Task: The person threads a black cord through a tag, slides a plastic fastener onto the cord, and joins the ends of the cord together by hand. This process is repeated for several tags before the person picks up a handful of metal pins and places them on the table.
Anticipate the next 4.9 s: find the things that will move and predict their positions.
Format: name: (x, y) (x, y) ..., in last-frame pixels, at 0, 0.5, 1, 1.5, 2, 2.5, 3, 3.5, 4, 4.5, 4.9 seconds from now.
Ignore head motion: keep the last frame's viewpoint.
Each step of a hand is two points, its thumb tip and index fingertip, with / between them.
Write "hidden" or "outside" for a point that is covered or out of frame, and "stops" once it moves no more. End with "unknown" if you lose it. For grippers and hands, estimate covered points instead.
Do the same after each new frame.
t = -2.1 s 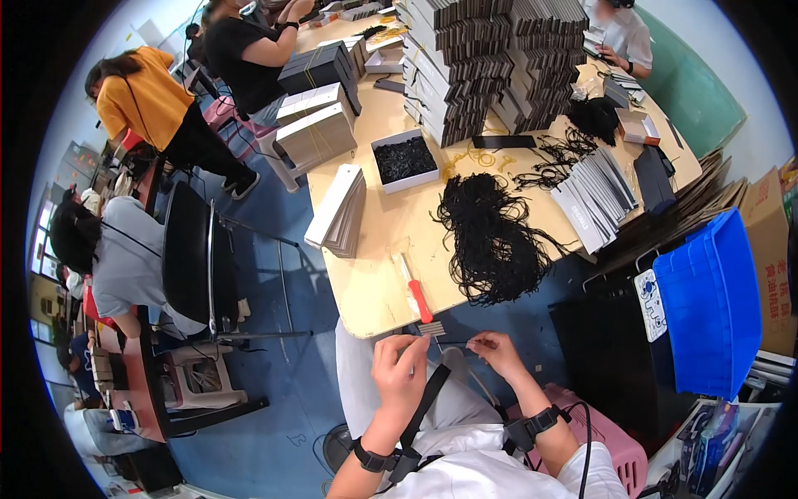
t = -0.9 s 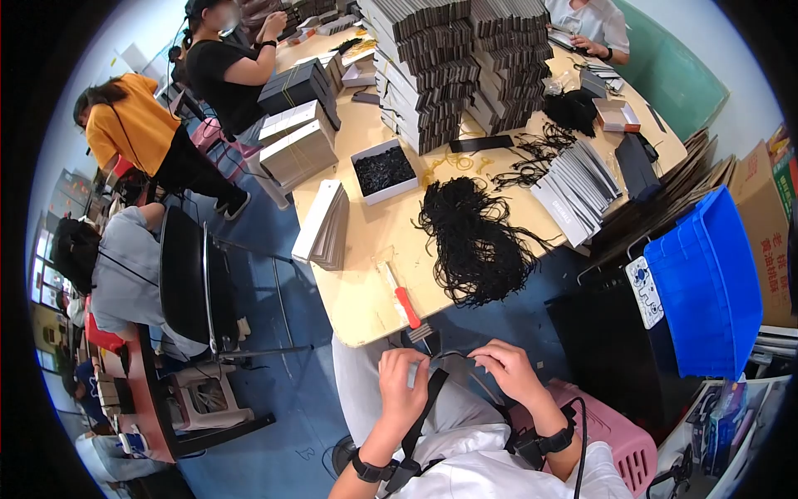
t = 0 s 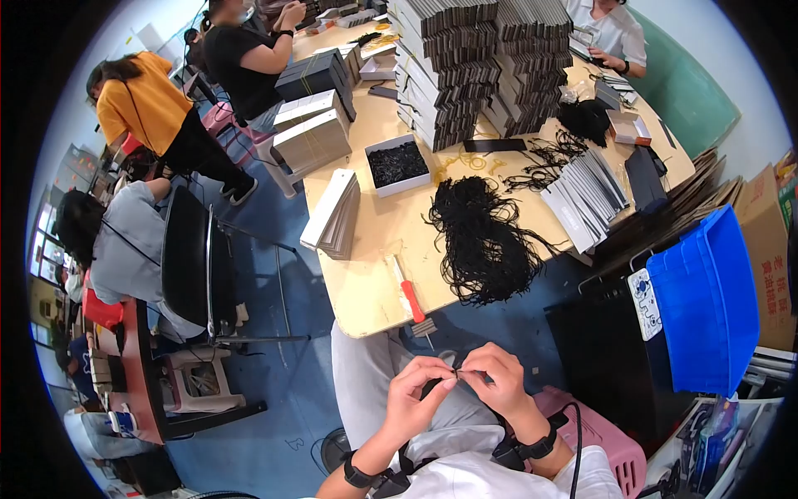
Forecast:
white paper tag: hidden hidden hidden (454, 383) (475, 359) (538, 199) (561, 214) (555, 211) (550, 210) (553, 220) (553, 220)
single black cord: (455, 371) (448, 375) (444, 377) (431, 357) (415, 334) hidden hidden hidden hidden hidden hidden
left hand: (451, 382)/(453, 375) (439, 382)/(445, 372) (437, 372)/(435, 364) (425, 345)/(416, 339) (372, 312)/(369, 312) (328, 329)/(322, 308) (365, 328)/(364, 316) (368, 310)/(368, 299) (387, 315)/(387, 301) (363, 304)/(362, 294) (345, 309)/(343, 299)
right hand: (458, 370)/(469, 368) (454, 377)/(458, 361) (438, 393)/(435, 370) (432, 394)/(434, 365) (472, 376)/(482, 348) (546, 217)/(552, 206) (570, 225)/(578, 218) (567, 223)/(578, 209) (556, 227)/(571, 207) (568, 221)/(574, 207) (497, 193)/(499, 178)

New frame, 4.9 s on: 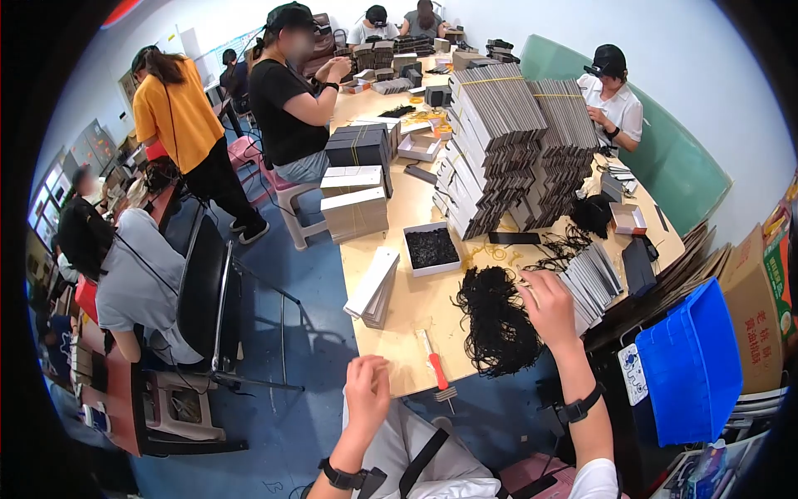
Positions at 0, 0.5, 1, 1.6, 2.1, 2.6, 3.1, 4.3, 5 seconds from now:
handful of small metal pins: hidden hidden (438, 247) (435, 265) (406, 346) stops
left hand: (381, 373)/(380, 363) (366, 418)/(365, 406) (368, 396)/(368, 384) (380, 368)/(374, 349) (387, 366)/(375, 343) (375, 364)/(374, 351) (385, 363)/(375, 361) (380, 379)/(377, 375) (384, 373)/(380, 370)
right hand: (523, 287)/(526, 275) (436, 256)/(439, 245) (435, 251)/(437, 245) (432, 264)/(434, 260) (404, 340)/(404, 334) (409, 338)/(406, 332) (493, 336)/(490, 332) (439, 330)/(442, 326) (468, 312)/(470, 310)

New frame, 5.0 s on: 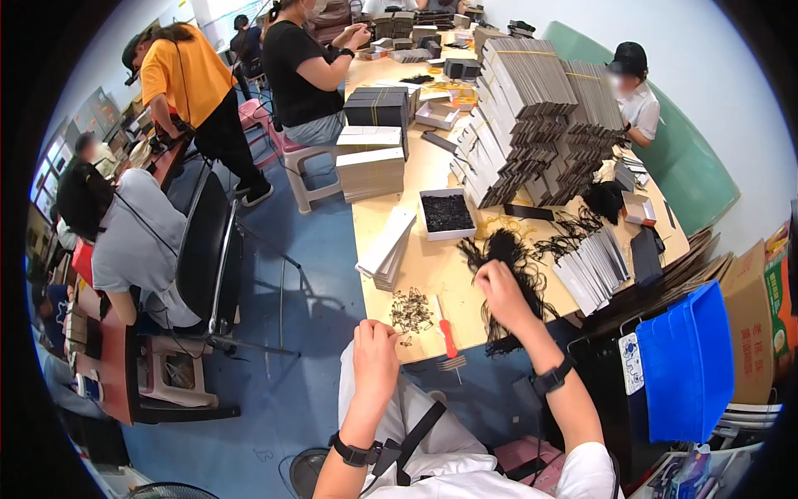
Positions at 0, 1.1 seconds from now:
left hand: (393, 337)/(389, 334) (415, 351)/(413, 348)
right hand: (482, 280)/(484, 278) (444, 348)/(438, 331)

